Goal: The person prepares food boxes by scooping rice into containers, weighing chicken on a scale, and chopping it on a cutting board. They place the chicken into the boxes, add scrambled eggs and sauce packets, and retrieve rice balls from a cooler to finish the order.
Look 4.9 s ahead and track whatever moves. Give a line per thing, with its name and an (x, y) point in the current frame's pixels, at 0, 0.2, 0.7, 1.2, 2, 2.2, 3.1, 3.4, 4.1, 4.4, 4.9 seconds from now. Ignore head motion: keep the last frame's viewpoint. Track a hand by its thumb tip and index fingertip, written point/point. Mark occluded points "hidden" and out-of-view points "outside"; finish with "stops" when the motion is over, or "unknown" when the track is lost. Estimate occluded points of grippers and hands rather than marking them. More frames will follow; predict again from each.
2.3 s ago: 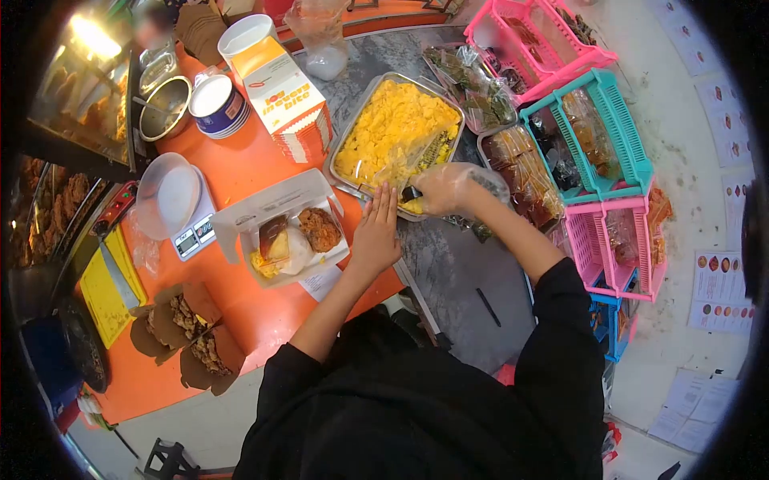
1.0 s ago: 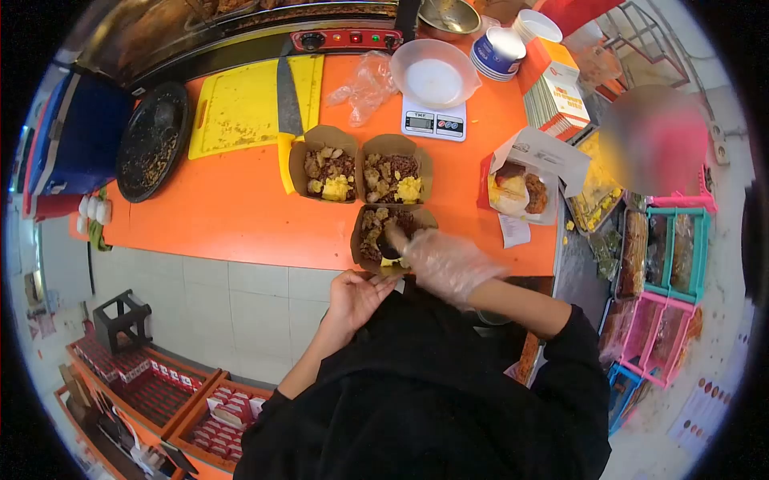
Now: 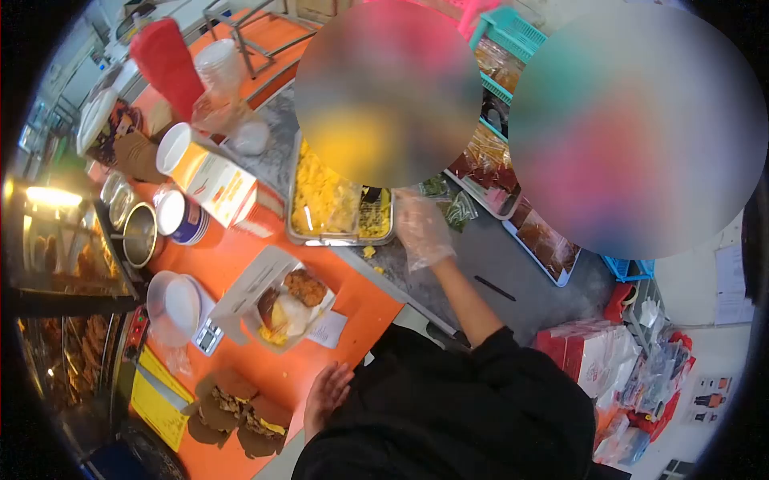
green sauce packet: (459, 211) (459, 211) (430, 248) (239, 467) hidden hidden hidden hidden hidden hidden (253, 418)
bunch of green sauce packets: (435, 188) (435, 188) (483, 209) (207, 405) hidden hidden hidden hidden hidden hidden (211, 396)
bunch of dark red sauce packets: hidden hidden hidden hidden hidden hidden (570, 242) (575, 239) (579, 244) (584, 244) (330, 389)
left hand: (331, 393)/(333, 361) (399, 303)/(398, 267) (424, 262)/(423, 245) (241, 470)/(236, 464) (188, 380)/(170, 356) (286, 329)/(264, 296) (451, 293)/(452, 251) (474, 300)/(478, 264) (470, 302)/(471, 265) (433, 350)/(429, 313) (337, 414)/(292, 383)
right hand: (405, 212)/(401, 195) (456, 218)/(452, 203) (480, 212)/(476, 207) (218, 401)/(210, 394) (480, 175)/(476, 165) (523, 194)/(524, 195) (568, 240)/(561, 240) (572, 244)/(578, 244) (590, 243)/(590, 243) (593, 239)/(592, 243) (340, 381)/(336, 377)

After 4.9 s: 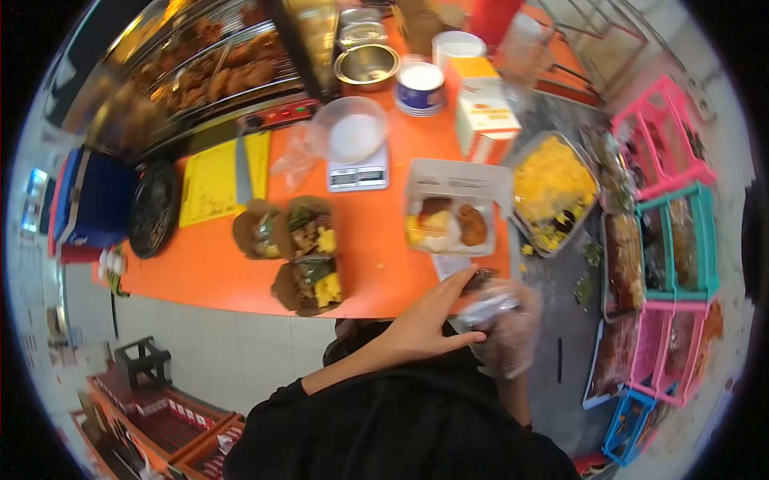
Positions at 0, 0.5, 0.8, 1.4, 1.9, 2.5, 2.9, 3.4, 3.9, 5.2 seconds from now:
bunch of dark red sauce packets: (483, 300) (253, 231) (270, 264) hidden hidden hidden hidden hidden hidden hidden
short order receipt: hidden hidden hidden hidden (49, 103) (256, 287) (306, 329) (323, 311) stops
creased short order receipt: hidden hidden hidden (66, 67) (66, 67) (66, 67) (66, 67) (64, 70) (60, 89) hidden
left hand: (474, 323)/(470, 266) (236, 223)/(248, 219) (227, 222)/(227, 209) (57, 171)/(57, 166) (59, 104)/(54, 98) (241, 296)/(245, 283) (279, 330)/(290, 322) unknown
right hand: (501, 300)/(496, 296) (257, 216)/(268, 206) (269, 258)/(282, 242) (149, 237)/(144, 225) (151, 268)/(149, 256) (289, 303)/(300, 309) (258, 289)/(267, 303) (184, 272)/(182, 260) (137, 243)/(135, 234) (115, 321)/(115, 322)

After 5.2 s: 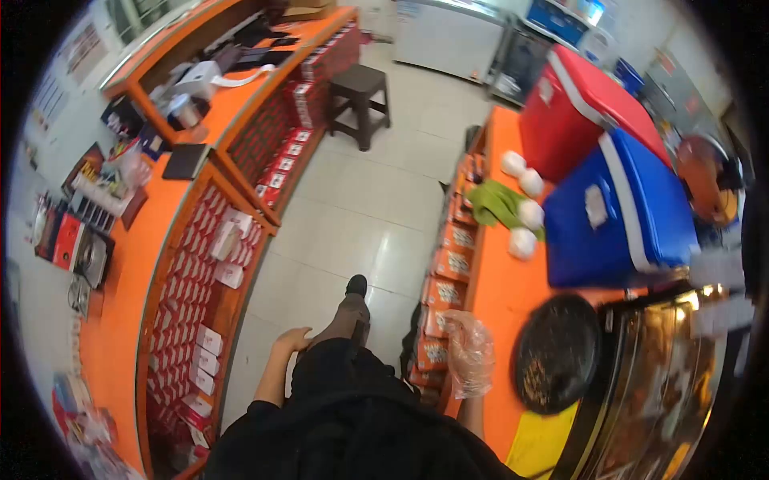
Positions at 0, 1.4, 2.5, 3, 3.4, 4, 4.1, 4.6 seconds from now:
red and white takeaway box: hidden hidden (448, 276) (486, 389) (535, 354) (505, 441) (513, 443) (536, 453)
red and white takeaway box: hidden hidden (460, 231) (528, 284) (528, 284) (527, 292) (524, 286) (502, 308)
left hand: (313, 339)/(311, 326) (291, 100)/(293, 107) (442, 236)/(460, 229) (519, 331)/(541, 336) (510, 342)/(507, 368) (497, 297)/(533, 262) (489, 288)/(528, 254) (464, 310)/(510, 295)
right hand: (458, 322)/(456, 315) (308, 95)/(312, 96) (412, 278)/(419, 288) (495, 419)/(521, 421) (561, 370)/(603, 389) (533, 456)/(539, 455) (543, 461)/(551, 458) (489, 329)/(526, 297)

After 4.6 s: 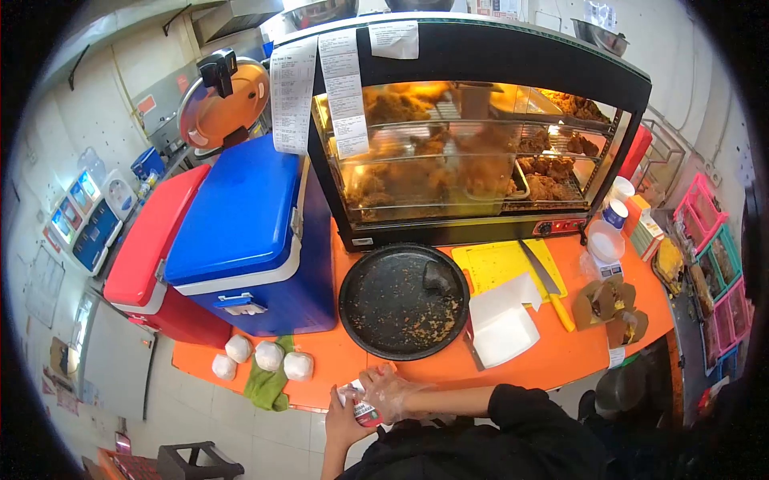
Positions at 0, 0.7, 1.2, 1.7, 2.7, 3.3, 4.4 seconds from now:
red and white takeaway box: (365, 400) (541, 356) (564, 336) (575, 327) stops
red cooler lid: (154, 234) (154, 234) (154, 234) (154, 234) (154, 234) (135, 205) (158, 203)
paper-wrapped rice ball: hidden hidden hidden hidden hidden (111, 252) (145, 259)
paper-wrapped rice ball: hidden hidden hidden hidden hidden (111, 267) (142, 274)
left hand: (375, 427)/(351, 389) (495, 375)/(499, 359) (489, 384)/(493, 374) (220, 389)/(214, 382) (154, 369)/(147, 355) (110, 266)/(112, 260) (136, 265)/(152, 256)
right hand: (387, 416)/(348, 386) (585, 339)/(580, 332) (577, 308)/(577, 296) (274, 356)/(264, 345) (101, 289)/(114, 282) (109, 202)/(121, 198) (137, 184)/(145, 181)

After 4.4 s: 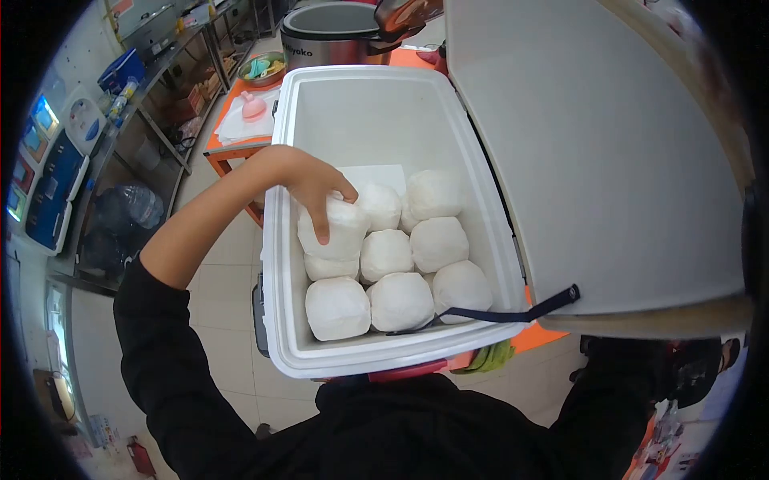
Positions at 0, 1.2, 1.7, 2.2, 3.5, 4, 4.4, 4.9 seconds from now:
red and white takeaway box: (626, 274) (626, 274) (626, 274) (627, 274) (613, 287) stops
red cooler lid: (601, 162) (396, 176) stops
paper-wrapped rice ball: (333, 223) (587, 389) (643, 293) hidden hidden hidden hidden hidden
paper-wrapped rice ball: (332, 262) (574, 412) (614, 321) (630, 287) hidden hidden hidden hidden
left hand: (320, 245)/(339, 213) (582, 423)/(571, 392) (620, 322)/(610, 315) (628, 290)/(619, 284) (605, 161)/(603, 156) (604, 163)/(597, 153) (607, 164)/(596, 154) (623, 179)/(617, 164)
right hand: (476, 50)/(471, 52) (635, 389)/(640, 376) (643, 291)/(642, 285) (640, 285)/(635, 281) (649, 264)/(644, 253) (643, 270)/(639, 260) (643, 266)/(637, 257) (642, 260)/(637, 251)

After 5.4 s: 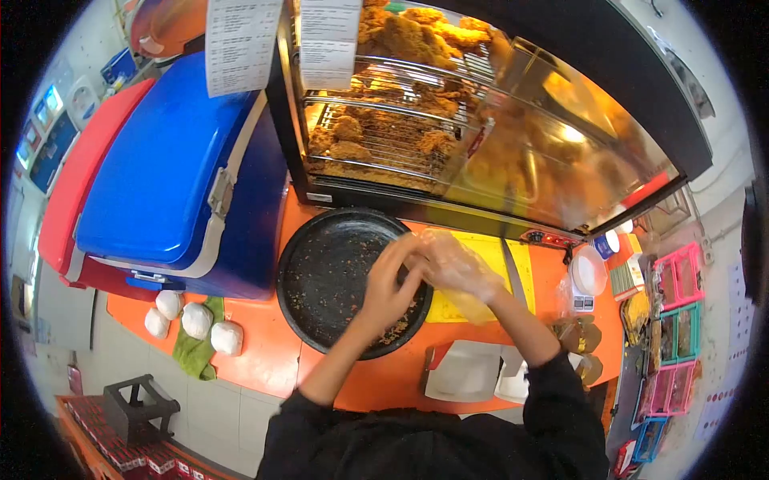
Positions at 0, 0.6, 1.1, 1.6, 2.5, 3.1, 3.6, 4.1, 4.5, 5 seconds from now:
fried chicken piece: (346, 127) (342, 122) (375, 123) (329, 283) (338, 299) stops
fried chicken piece: (348, 151) (348, 151) (348, 151) (348, 151) (345, 224) (350, 249) stops
black stone pestle: (398, 266) (398, 266) (398, 266) (398, 266) (396, 264) (394, 263) (365, 260) (341, 291) (336, 307) (323, 247)
left hand: (416, 270)/(421, 244) (269, 376)/(255, 378) (272, 372)/(256, 373) (271, 371)/(256, 372) (272, 373)/(257, 371) (273, 377)/(263, 373) (294, 417)/(277, 413) (332, 442)/(335, 441) (332, 437)/(331, 435) (334, 435)/(334, 433)
right hand: (415, 262)/(409, 242) (332, 132)/(343, 121) (356, 126)/(368, 124) (309, 284)/(312, 270) (335, 221)/(335, 218) (397, 280)/(398, 254) (348, 279)/(368, 246) (327, 294)/(340, 271) (313, 313)/(321, 284) (295, 286)/(308, 254)

